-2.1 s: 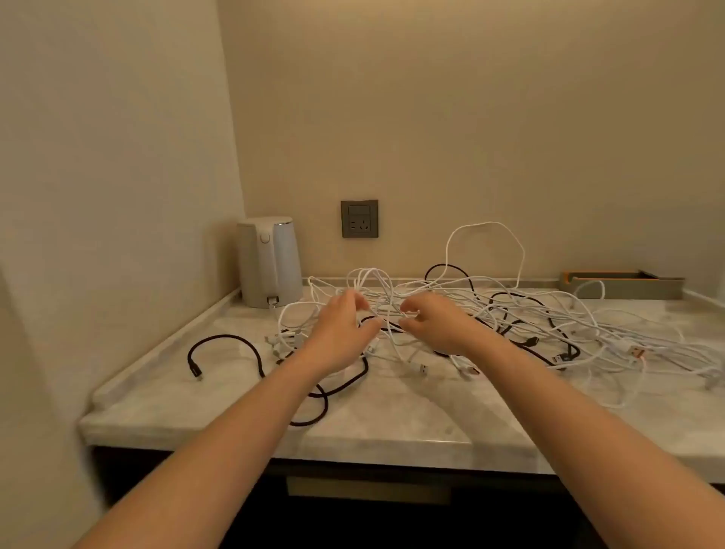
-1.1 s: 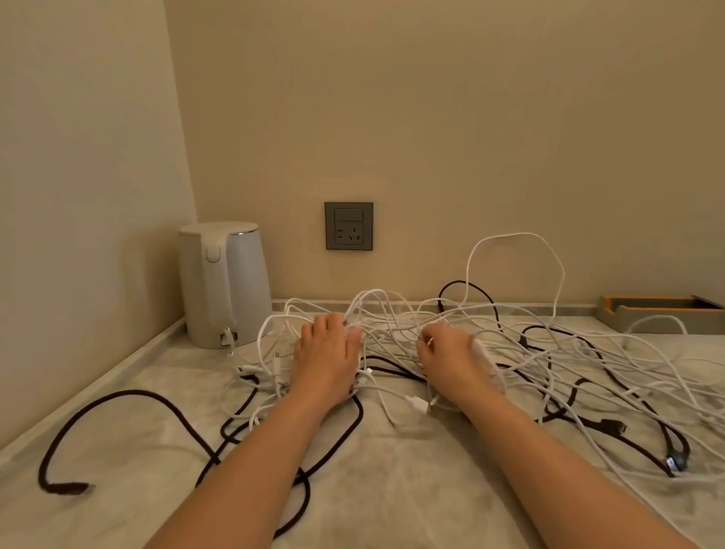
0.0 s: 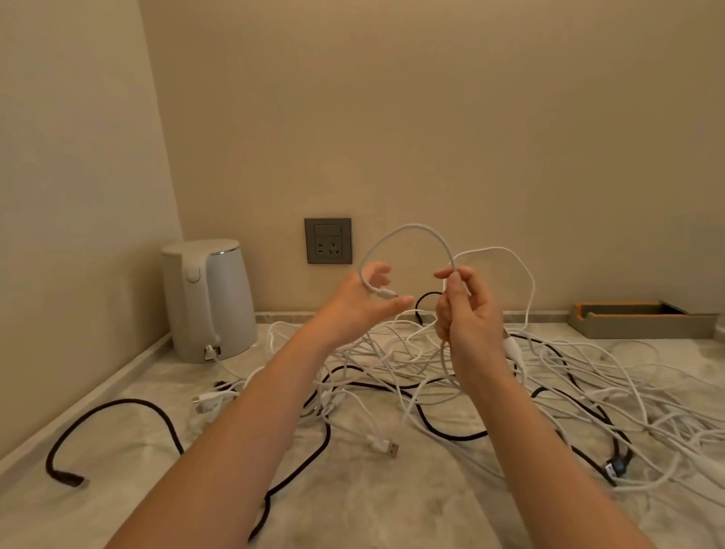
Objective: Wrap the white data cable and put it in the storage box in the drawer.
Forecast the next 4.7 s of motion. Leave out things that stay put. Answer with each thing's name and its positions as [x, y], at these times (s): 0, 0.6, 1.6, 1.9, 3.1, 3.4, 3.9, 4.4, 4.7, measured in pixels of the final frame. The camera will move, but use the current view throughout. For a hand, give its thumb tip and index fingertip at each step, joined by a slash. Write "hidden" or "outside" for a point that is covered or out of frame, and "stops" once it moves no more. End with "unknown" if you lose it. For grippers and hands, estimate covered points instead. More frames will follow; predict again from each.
white data cable: [449, 251] [384, 311] [331, 321] [340, 331] [314, 349] [352, 352] [368, 353] [323, 336] [318, 343]
left hand: [414, 299]/[397, 272] [323, 290]/[312, 329] [345, 306]/[348, 333] [346, 302]/[346, 343] [298, 295]/[324, 315] [349, 301]/[375, 354] [383, 320]/[374, 365] [316, 292]/[323, 307] [305, 298]/[322, 309]
right hand: [449, 273]/[434, 277] [401, 328]/[388, 335] [328, 305]/[343, 317] [344, 303]/[361, 325] [330, 353]/[352, 380] [365, 303]/[379, 327] [379, 314]/[389, 353] [340, 383]/[341, 375] [336, 398]/[347, 411]

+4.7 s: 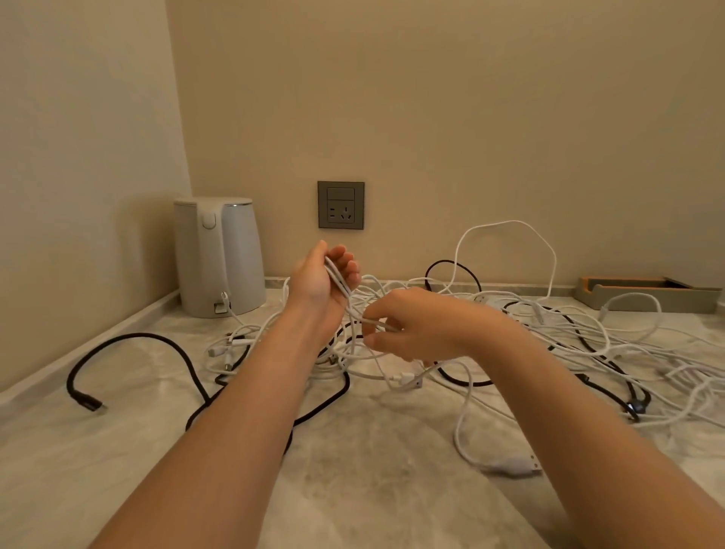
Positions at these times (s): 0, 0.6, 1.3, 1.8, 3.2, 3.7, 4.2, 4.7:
white data cable: [341, 283] [389, 292] [371, 290] [333, 270] [390, 250] [392, 260] [388, 284] [381, 286]
left hand: [326, 243]/[345, 251] [385, 238]/[417, 296] [374, 237]/[386, 264] [305, 232]/[331, 231] [375, 255]/[359, 284] [396, 238]/[369, 279] [380, 228]/[369, 283] [373, 227]/[376, 274]
right hand: [360, 335]/[371, 349] [390, 249]/[402, 265] [388, 278]/[398, 332] [364, 295]/[373, 310] [437, 256]/[440, 278] [393, 245]/[374, 240] [389, 246]/[387, 282] [389, 248]/[403, 287]

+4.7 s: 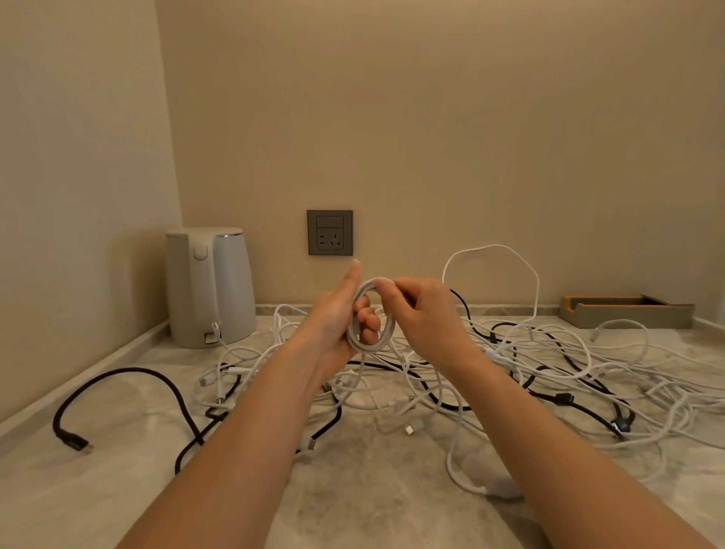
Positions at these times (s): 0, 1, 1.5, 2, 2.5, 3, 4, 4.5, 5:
white data cable: [370, 314] [389, 294] [335, 289] [357, 311] [367, 333] [369, 309] [314, 273] [369, 315] [363, 286]
left hand: [360, 257]/[365, 302] [360, 249]/[366, 300] [299, 252]/[316, 296] [364, 279]/[344, 316] [378, 281]/[355, 330] [387, 288]/[383, 319] [300, 268]/[311, 283] [364, 270]/[348, 319] [362, 275]/[365, 302]
right hand: [377, 276]/[391, 313] [418, 249]/[406, 280] [325, 326]/[353, 345] [349, 312]/[387, 316] [363, 306]/[386, 328] [380, 289]/[378, 337] [362, 319]/[360, 329] [375, 277]/[390, 287] [374, 282]/[362, 300]

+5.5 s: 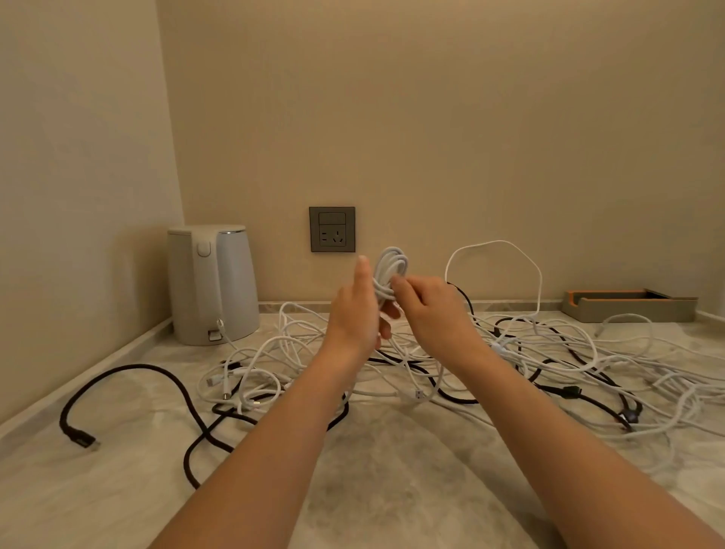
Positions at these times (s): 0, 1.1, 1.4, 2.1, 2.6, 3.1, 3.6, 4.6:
white data cable: [390, 274] [376, 303] [381, 304] [380, 306] [374, 294] [385, 295] [393, 293] outside
left hand: [365, 258]/[399, 299] [367, 269]/[396, 314] [366, 272]/[400, 311] [361, 265]/[393, 307] [355, 257]/[395, 289] [366, 260]/[407, 286] [369, 266]/[405, 294] outside
right hand: [390, 275]/[393, 315] [383, 287]/[385, 299] [388, 286]/[388, 295] [375, 287]/[377, 298] [374, 287]/[379, 286] [386, 285]/[379, 291] [390, 273]/[390, 251] outside

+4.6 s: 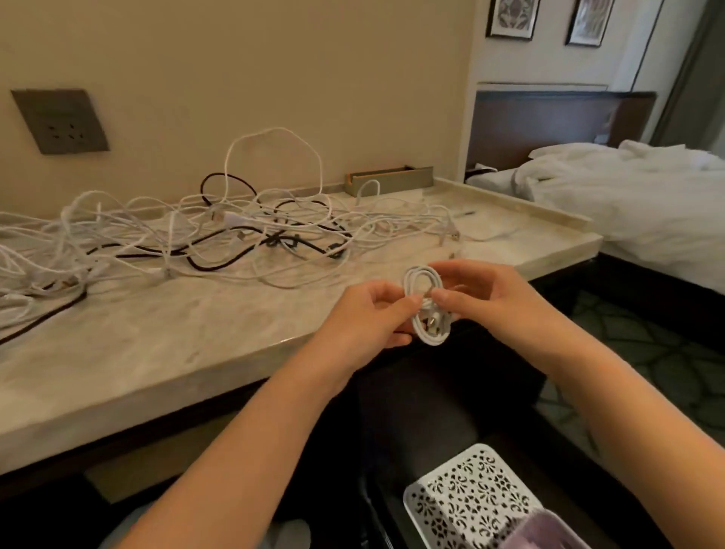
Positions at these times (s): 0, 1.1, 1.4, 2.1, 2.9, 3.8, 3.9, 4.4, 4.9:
white data cable: [427, 306] outside outside outside outside hidden hidden hidden hidden
thin white data cable: [275, 129] [275, 129] [275, 129] [275, 129] [275, 129] [275, 129] [275, 129] [247, 257] [243, 228]
left hand: [420, 293]/[421, 303] outside outside outside [457, 438]/[444, 450] [105, 214]/[122, 223] [127, 215]/[137, 216] [181, 240]/[170, 234] [194, 209]/[186, 238]
right hand: [425, 293]/[414, 270] outside outside outside [449, 424]/[440, 432] [174, 201]/[167, 210] [174, 200]/[169, 207] [168, 217]/[166, 230] [197, 190]/[191, 198]

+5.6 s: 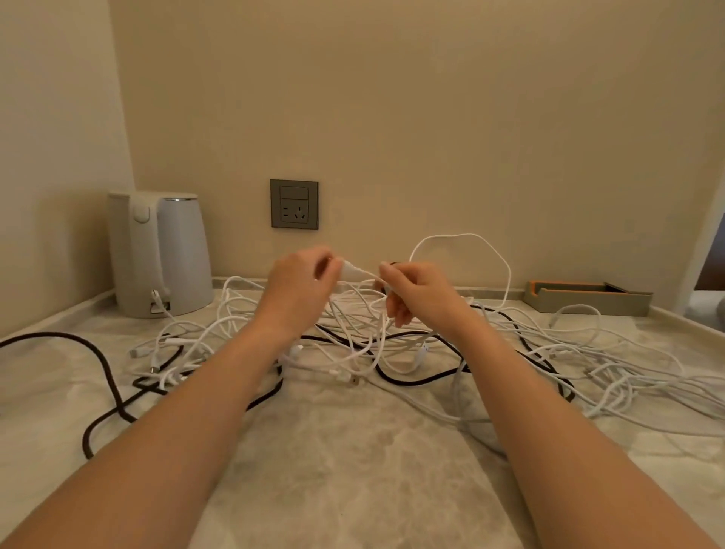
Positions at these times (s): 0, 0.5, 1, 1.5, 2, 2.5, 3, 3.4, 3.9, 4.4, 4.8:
thin white data cable: [374, 277] [365, 255] [345, 255] [304, 283] [374, 263] [337, 266] [327, 276] [373, 292] [381, 294] [305, 265] [354, 280]
left hand: [341, 254]/[340, 274] [310, 275]/[318, 289] [311, 216]/[307, 227] [275, 224]/[296, 231] [357, 235]/[367, 271] [309, 216]/[318, 233] [311, 231]/[330, 256] [347, 234]/[386, 295] [370, 245]/[385, 267] [267, 218]/[287, 229] [338, 237]/[361, 263]
right hand: [380, 267]/[373, 292] [383, 244]/[384, 261] [339, 264]/[339, 273] [299, 302]/[333, 325] [363, 221]/[364, 244] [328, 293]/[331, 323] [316, 257]/[334, 276] [358, 244]/[374, 258] [374, 284]/[373, 306] [299, 290]/[320, 309] [338, 240]/[358, 245]

